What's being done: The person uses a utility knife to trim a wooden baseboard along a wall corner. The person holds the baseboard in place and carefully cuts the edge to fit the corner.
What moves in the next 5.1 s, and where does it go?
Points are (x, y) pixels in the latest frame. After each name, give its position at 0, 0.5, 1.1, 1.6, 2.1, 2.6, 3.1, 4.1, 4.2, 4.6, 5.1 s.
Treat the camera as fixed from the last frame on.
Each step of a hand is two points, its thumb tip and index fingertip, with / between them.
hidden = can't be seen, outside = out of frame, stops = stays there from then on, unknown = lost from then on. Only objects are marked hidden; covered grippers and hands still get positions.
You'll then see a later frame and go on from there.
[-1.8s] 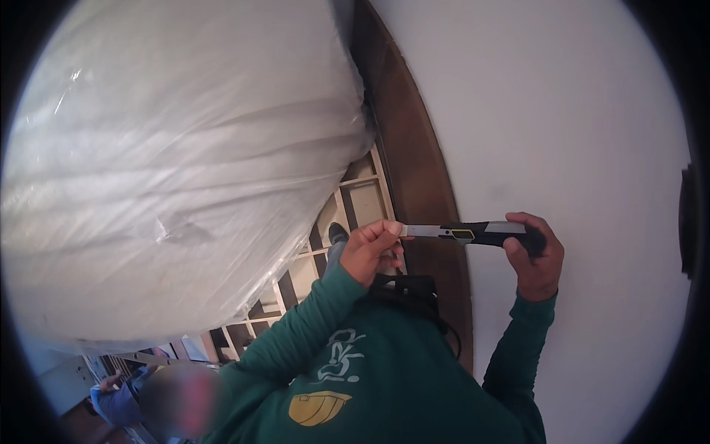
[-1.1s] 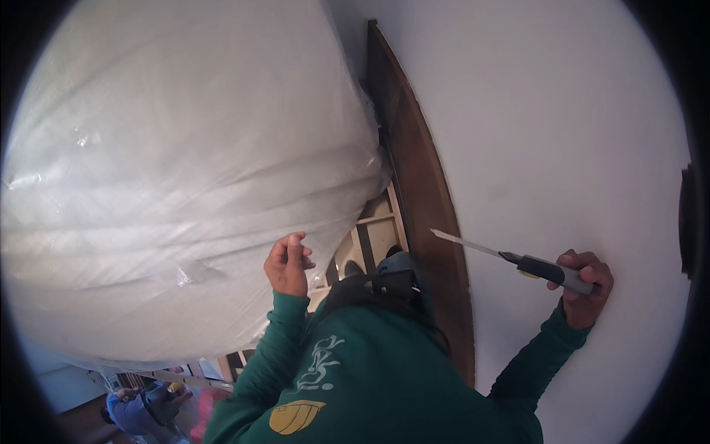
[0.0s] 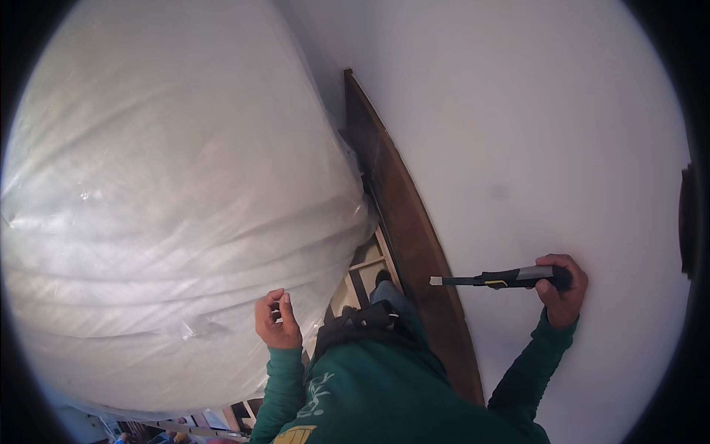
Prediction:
black and gray utility knife: (508, 279) (509, 280) (512, 277) (512, 277) (509, 275) (555, 275) (545, 240) (484, 131) (485, 128) (487, 130) (487, 123)
left hand: (285, 297)/(282, 293) (283, 300)/(288, 290) (295, 387)/(296, 389) (282, 333)/(282, 336) (297, 370)/(287, 366) (294, 304)/(289, 301) (334, 100)/(339, 90) (319, 103)/(307, 92) (317, 103)/(306, 92) (319, 104)/(310, 93) (325, 105)/(316, 91)
right hand: (539, 283)/(543, 265) (536, 284)/(541, 265) (535, 280)/(540, 262) (531, 282)/(536, 265) (533, 282)/(539, 264) (583, 300)/(600, 276) (575, 265)/(585, 247) (500, 151)/(513, 122) (500, 143)/(513, 124) stops

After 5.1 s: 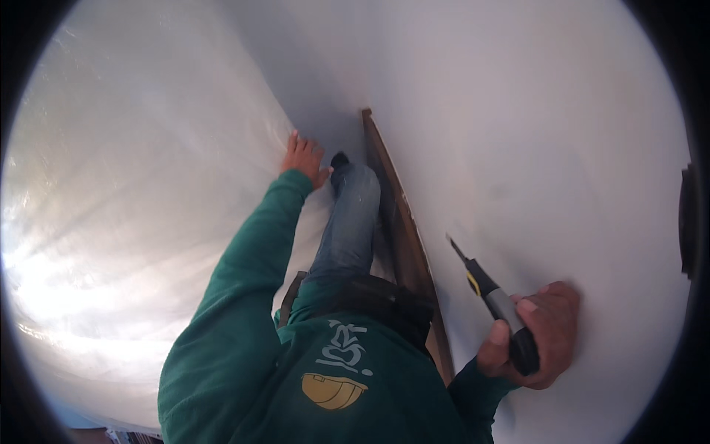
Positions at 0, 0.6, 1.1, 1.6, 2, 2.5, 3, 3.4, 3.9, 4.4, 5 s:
black and gray utility knife: (493, 297) (495, 208) (426, 118) (447, 117) (401, 98) (375, 112) (377, 123) stops
left hand: (329, 168)/(319, 149) (390, 171)/(381, 157) (387, 146)/(377, 139) (389, 153)/(382, 146) (379, 160)/(376, 156) (379, 150)/(366, 143) (372, 142)/(369, 140) (374, 142)/(372, 140) (376, 142)/(374, 139) (378, 142)/(377, 138) (381, 145)/(380, 140)
right hand: (500, 328)/(528, 305) (539, 225)/(562, 205) (441, 67)/(460, 60) (442, 85)/(459, 66) (413, 85)/(425, 79) (375, 106)/(389, 106) (373, 107)/(380, 102) (374, 109)/(379, 110) stops

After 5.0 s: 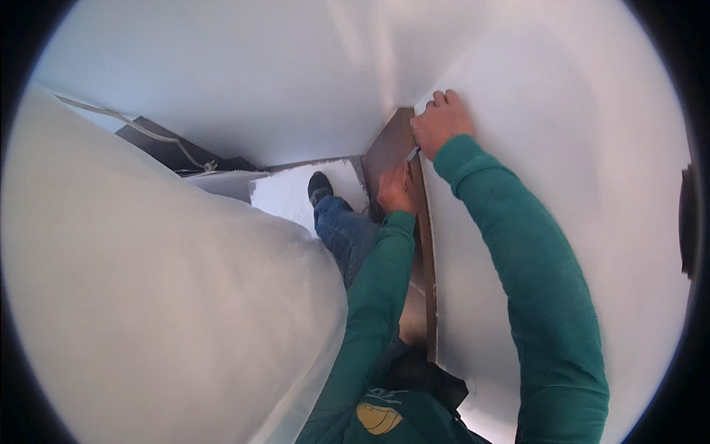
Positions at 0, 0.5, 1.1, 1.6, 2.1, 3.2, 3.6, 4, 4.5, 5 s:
black and gray utility knife: (416, 151) (410, 151) (408, 151) (410, 150) (408, 151) (409, 148) (406, 146) (409, 142) (406, 143) (400, 137)
left hand: (405, 172)/(404, 161) (402, 174)/(402, 160) (400, 174)/(399, 160) (416, 177)/(402, 160) (415, 176)/(402, 160) (413, 174)/(405, 154) (413, 172)/(406, 151) (421, 171)/(402, 152) (416, 167)/(404, 147) (417, 164)/(395, 145)
right hand: (423, 129)/(430, 128) (422, 126)/(427, 128) (420, 128)/(424, 128) (416, 123)/(421, 122) (416, 123)/(421, 121) (419, 116)/(424, 115) (414, 114)/(416, 113) (420, 117)/(423, 116) (415, 111)/(418, 109) (410, 111)/(413, 111)

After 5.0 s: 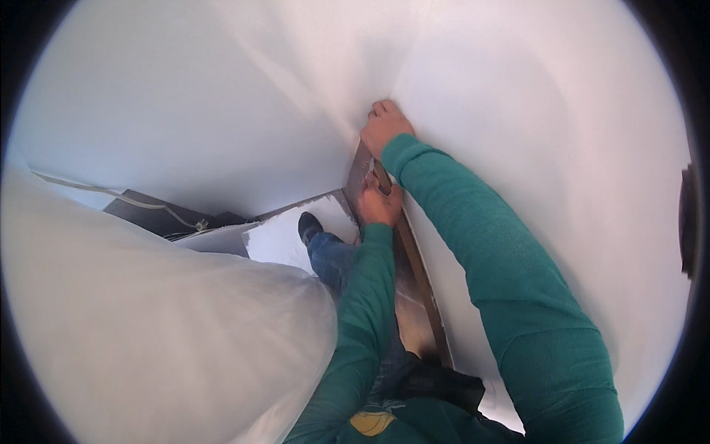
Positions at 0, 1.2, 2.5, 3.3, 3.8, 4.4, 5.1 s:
black and gray utility knife: (372, 164) (374, 162) (371, 157) (373, 149) (373, 147) (373, 143) (370, 141)
left hand: (394, 186)/(370, 172) (388, 183)/(375, 166) (383, 174)/(373, 164) (389, 171)/(374, 158) (387, 167)/(369, 154) (387, 164)/(364, 146) (384, 163)/(365, 148)
right hand: (374, 137)/(379, 136) (377, 134)/(381, 130) (378, 137)/(383, 133) (381, 131)/(385, 128) stops

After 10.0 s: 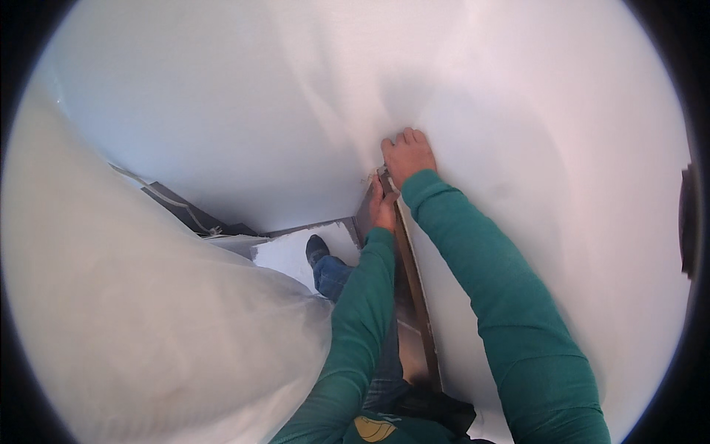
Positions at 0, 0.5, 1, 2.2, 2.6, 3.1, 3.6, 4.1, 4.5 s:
black and gray utility knife: (383, 169) (383, 171) (384, 170) (379, 166) (382, 169) (382, 172) (389, 172) (381, 171) (382, 215)
left hand: (395, 190)/(375, 172) (395, 192)/(375, 180) (397, 188)/(379, 176) (387, 182)/(374, 171) (385, 182)/(376, 176) (384, 185)/(380, 176) (387, 178)/(388, 173) (373, 183)/(377, 183) (322, 214)/(324, 212)
right hand: (392, 155)/(396, 152) (393, 153)/(396, 151) (396, 155)/(399, 149) (391, 153)/(389, 140) (392, 156)/(391, 142) (388, 156)/(388, 144) (403, 158)/(404, 145) (390, 149)/(390, 140) (400, 215)/(407, 199)

